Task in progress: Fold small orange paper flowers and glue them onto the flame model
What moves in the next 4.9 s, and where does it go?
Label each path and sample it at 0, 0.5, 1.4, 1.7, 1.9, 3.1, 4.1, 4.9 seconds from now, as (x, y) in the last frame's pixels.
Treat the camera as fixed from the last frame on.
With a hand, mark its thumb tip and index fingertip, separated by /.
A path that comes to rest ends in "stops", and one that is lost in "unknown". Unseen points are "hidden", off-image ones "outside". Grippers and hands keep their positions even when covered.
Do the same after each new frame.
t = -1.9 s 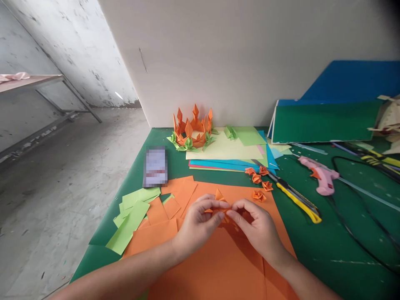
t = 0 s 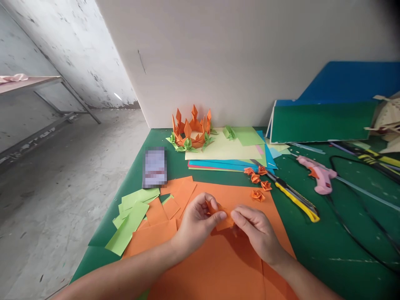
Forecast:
small folded orange paper: (226, 217) (224, 214) (226, 208) (226, 209) (226, 211) (225, 215) (225, 210) (224, 208)
left hand: (228, 212)/(214, 211) (227, 208)/(211, 197) (225, 205)/(221, 201) (224, 209)/(219, 205) (223, 212)/(221, 206) (226, 214)/(221, 207) (222, 204)/(219, 195) (222, 206)/(218, 199)
right hand: (233, 210)/(242, 232) (229, 215)/(235, 227) (235, 207)/(239, 194) (231, 209)/(234, 196) (228, 212)/(228, 203) (227, 212)/(231, 219) (232, 217)/(228, 204) (238, 207)/(227, 199)

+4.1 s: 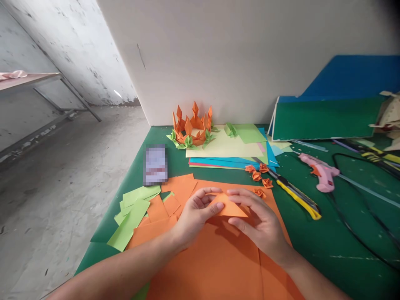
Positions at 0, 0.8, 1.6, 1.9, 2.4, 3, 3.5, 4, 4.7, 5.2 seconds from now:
small folded orange paper: (226, 208) (226, 205) (227, 209) (229, 212) (228, 214) (227, 211) (219, 206) (217, 204) (222, 206) (224, 210)
left hand: (224, 202)/(220, 193) (224, 203)/(219, 197) (227, 206)/(223, 204) (229, 208)/(224, 208) (226, 206)/(224, 208) (228, 210)/(226, 205) (226, 206)/(224, 199) (227, 205)/(221, 197) (226, 206)/(218, 196) (231, 215)/(223, 207)
right hand: (233, 215)/(229, 201) (239, 205)/(228, 197) (238, 211)/(234, 207) (240, 212)/(235, 212) (240, 212)/(233, 211) (235, 210)/(228, 207) (234, 211)/(221, 199) (236, 211)/(220, 197) (232, 209)/(227, 197) (231, 208)/(234, 219)

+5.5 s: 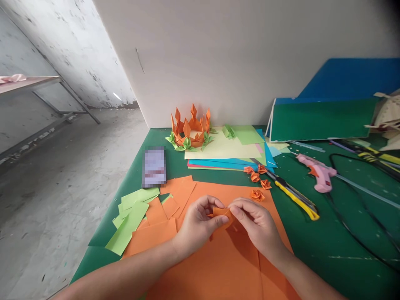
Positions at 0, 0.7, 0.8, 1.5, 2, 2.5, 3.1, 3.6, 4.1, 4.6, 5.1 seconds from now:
left hand: (229, 216)/(222, 209) (226, 212)/(222, 199) (225, 209)/(218, 199) (227, 209)/(224, 203) (225, 213)/(226, 204) (227, 214)/(226, 204) (226, 208)/(226, 207) (220, 209)/(226, 207) (223, 210)/(220, 199) (222, 208)/(215, 202) (226, 209)/(222, 214)
right hand: (232, 206)/(232, 218) (230, 204)/(232, 214) (229, 205)/(231, 213) (228, 207)/(230, 217) (226, 210)/(229, 217) (226, 209)/(230, 217) (225, 211)/(230, 218) (227, 208)/(236, 224) (229, 206)/(237, 221) (229, 207)/(233, 215) (228, 213)/(230, 221)

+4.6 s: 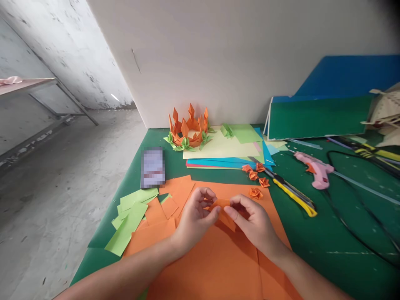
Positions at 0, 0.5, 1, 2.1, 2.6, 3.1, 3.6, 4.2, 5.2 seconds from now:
left hand: (220, 207)/(214, 200) (224, 208)/(220, 213) (216, 197)/(209, 193) (215, 199)/(219, 197) (222, 204)/(221, 196) (223, 207)/(222, 199) (219, 210)/(226, 203) (222, 207)/(226, 205) (223, 203)/(222, 204)
right hand: (227, 206)/(232, 213) (226, 211)/(229, 219) (228, 207)/(230, 198) (230, 208)/(232, 210) (227, 209)/(233, 212) (228, 209)/(228, 212) (225, 210)/(225, 214) (225, 210)/(227, 216) (225, 205)/(229, 214)

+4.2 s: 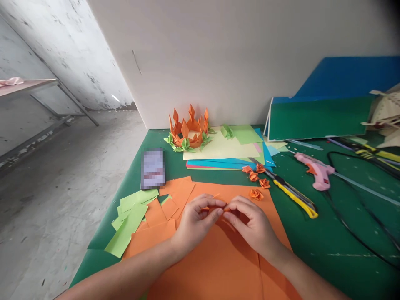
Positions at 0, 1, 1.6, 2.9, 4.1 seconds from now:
small folded orange paper: (222, 209) (222, 210) (223, 207) (228, 208) (227, 199)
left hand: (223, 209)/(226, 207) (223, 204)/(222, 205) (221, 203)/(221, 203) (229, 208)/(226, 200) (231, 202)/(230, 196)
right hand: (225, 211)/(227, 218) (226, 207)/(230, 216) (223, 213)/(234, 222) (233, 210)/(235, 207) (236, 203)/(232, 199)

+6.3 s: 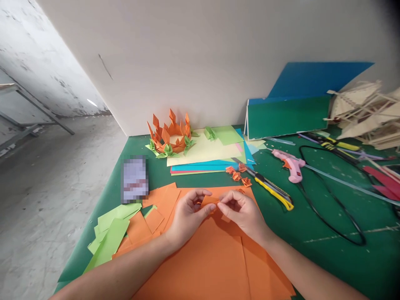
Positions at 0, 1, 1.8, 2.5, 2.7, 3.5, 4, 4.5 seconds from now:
small folded orange paper: (213, 203) (216, 208) (214, 210) (212, 209) (212, 211) (214, 207) (216, 209) (218, 211)
left hand: (214, 204)/(210, 197) (219, 210)/(211, 198) (212, 210)/(217, 203) (217, 213)/(220, 205) (218, 217)/(220, 207) (222, 217)/(217, 204) (219, 216)/(222, 206) (215, 216)/(223, 209)
right hand: (219, 203)/(224, 208) (224, 207)/(224, 206) (221, 211)/(218, 207) (224, 211)/(217, 208) (223, 212)/(216, 211) (224, 212)/(215, 208) (224, 207)/(225, 214) (224, 207)/(228, 215)

